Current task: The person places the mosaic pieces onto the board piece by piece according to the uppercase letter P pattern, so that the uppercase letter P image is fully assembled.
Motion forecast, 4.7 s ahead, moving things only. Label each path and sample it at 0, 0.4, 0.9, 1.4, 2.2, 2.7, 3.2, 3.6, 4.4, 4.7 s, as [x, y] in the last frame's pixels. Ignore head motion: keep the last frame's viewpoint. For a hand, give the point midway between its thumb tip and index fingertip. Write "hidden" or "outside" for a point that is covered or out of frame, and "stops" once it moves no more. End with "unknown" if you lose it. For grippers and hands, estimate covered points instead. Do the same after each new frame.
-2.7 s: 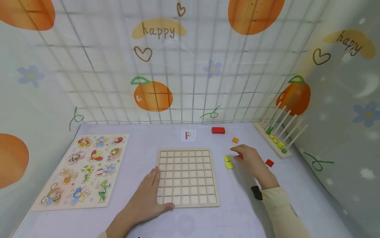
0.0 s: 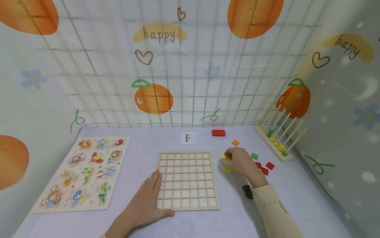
yellow mosaic tile: [224, 157] [221, 158] [216, 158] [206, 158] [195, 158] [193, 160] stops
right hand: [223, 158] [218, 159] [214, 160] [204, 160] [193, 161] [191, 163] stops

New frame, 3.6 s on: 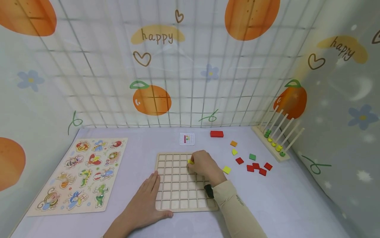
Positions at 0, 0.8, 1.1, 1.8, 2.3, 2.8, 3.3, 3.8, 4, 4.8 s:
right hand: [189, 164] [188, 166] [188, 166] [189, 163] [214, 149] [233, 146] stops

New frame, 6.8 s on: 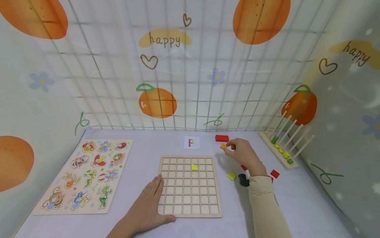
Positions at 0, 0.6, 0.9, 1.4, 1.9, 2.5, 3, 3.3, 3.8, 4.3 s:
orange mosaic tile: [224, 147] [217, 148] [214, 148] [208, 151] [203, 153] [195, 157] [191, 161] [189, 163] [188, 166] [187, 166]
right hand: [224, 150] [218, 151] [216, 152] [209, 154] [203, 156] [196, 159] [192, 163] [190, 165] [188, 167] [188, 168]

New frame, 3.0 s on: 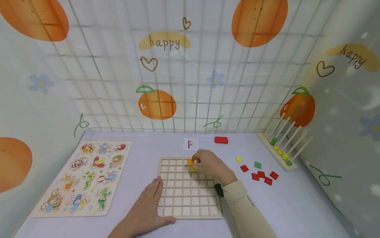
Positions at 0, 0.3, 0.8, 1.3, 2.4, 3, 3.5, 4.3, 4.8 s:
right hand: [191, 165] [189, 166] [187, 168] [187, 169] [186, 170] [185, 170] [185, 169] [187, 165] [197, 160]

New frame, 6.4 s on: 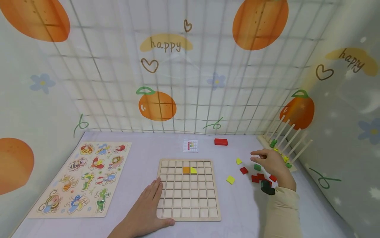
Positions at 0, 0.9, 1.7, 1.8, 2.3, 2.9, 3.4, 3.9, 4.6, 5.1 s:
red mosaic tile: [273, 178] [273, 178] [273, 178] [274, 178] [273, 177] [273, 176] [271, 172] [266, 169] [256, 164] [248, 162]
right hand: [249, 157] [268, 168] [272, 179] [272, 179] [273, 178] [273, 177] [270, 174] [264, 171] [255, 167] [246, 164]

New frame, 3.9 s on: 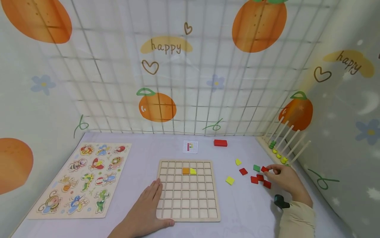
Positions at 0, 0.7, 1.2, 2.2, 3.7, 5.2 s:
red mosaic tile: [265, 170] [256, 165] [247, 162] [228, 160] [203, 164] [185, 167]
right hand: [264, 172] [254, 167] [246, 164] [228, 162] [203, 166] [184, 169]

